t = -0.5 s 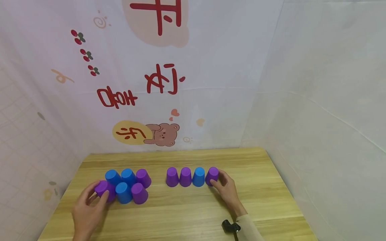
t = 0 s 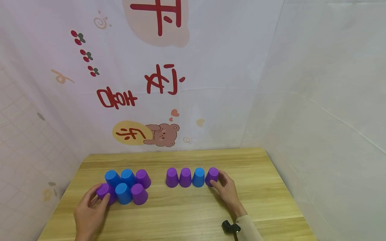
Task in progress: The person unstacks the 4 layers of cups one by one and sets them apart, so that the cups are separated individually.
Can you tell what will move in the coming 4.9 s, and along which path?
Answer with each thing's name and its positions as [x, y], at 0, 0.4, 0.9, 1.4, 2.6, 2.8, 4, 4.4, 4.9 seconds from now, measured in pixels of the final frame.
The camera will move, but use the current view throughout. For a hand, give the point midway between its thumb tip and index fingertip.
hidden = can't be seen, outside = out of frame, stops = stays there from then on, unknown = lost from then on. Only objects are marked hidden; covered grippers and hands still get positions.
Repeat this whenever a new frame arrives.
left hand: [102, 191] [103, 191] [104, 192] [104, 191] [99, 186] [102, 183] [147, 174] [159, 173] [170, 175]

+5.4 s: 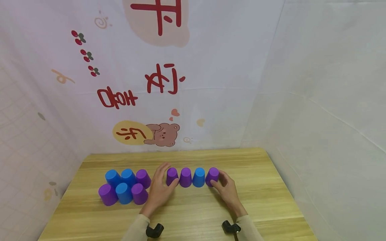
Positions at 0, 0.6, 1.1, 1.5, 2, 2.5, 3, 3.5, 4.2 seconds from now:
purple plastic cup: [173, 177] [174, 175] [174, 176] [173, 176] [173, 176] [172, 180] [170, 187] [166, 192] [156, 205]
left hand: [174, 173] [175, 174] [174, 175] [174, 175] [173, 175] [172, 178] [170, 186] [166, 192] [154, 204]

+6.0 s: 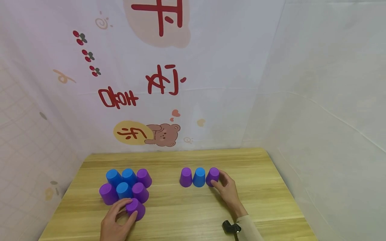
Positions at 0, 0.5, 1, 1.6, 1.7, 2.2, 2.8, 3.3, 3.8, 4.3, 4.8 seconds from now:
left hand: [133, 209] [134, 209] [135, 210] [135, 207] [136, 206] [153, 199] [177, 188] [183, 179] [188, 174] stops

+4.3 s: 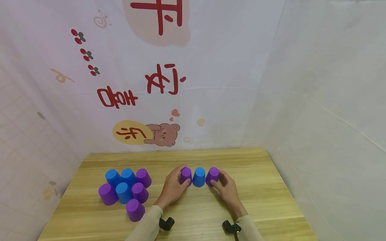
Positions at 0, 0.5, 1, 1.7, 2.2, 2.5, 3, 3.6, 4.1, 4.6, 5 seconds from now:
purple plastic cup: [186, 177] [185, 178] [183, 177] [169, 178] [148, 180] [135, 184] [116, 194] [112, 204] [113, 210] [115, 213] [116, 213]
left hand: [187, 174] [186, 174] [184, 173] [168, 175] [146, 177] [133, 181] [111, 192] [107, 201] [111, 206] [114, 210] [116, 211]

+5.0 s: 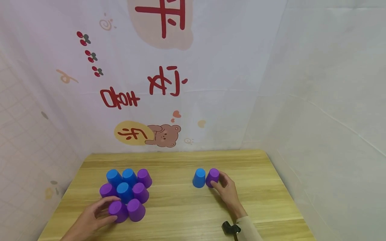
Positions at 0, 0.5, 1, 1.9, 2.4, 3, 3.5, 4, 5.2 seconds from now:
left hand: [117, 210] [117, 210] [117, 208] [116, 197] [136, 185] [167, 183] [186, 178] [194, 174] [201, 175]

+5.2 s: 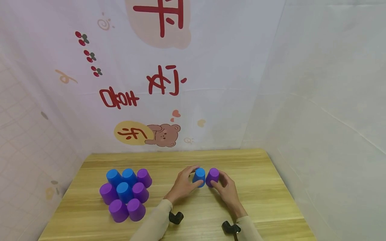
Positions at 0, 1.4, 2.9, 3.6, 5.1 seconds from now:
blue plastic cup: [200, 177] [189, 175] [160, 174] [134, 175] [93, 199]
left hand: [201, 175] [190, 172] [156, 171] [128, 172] [85, 196]

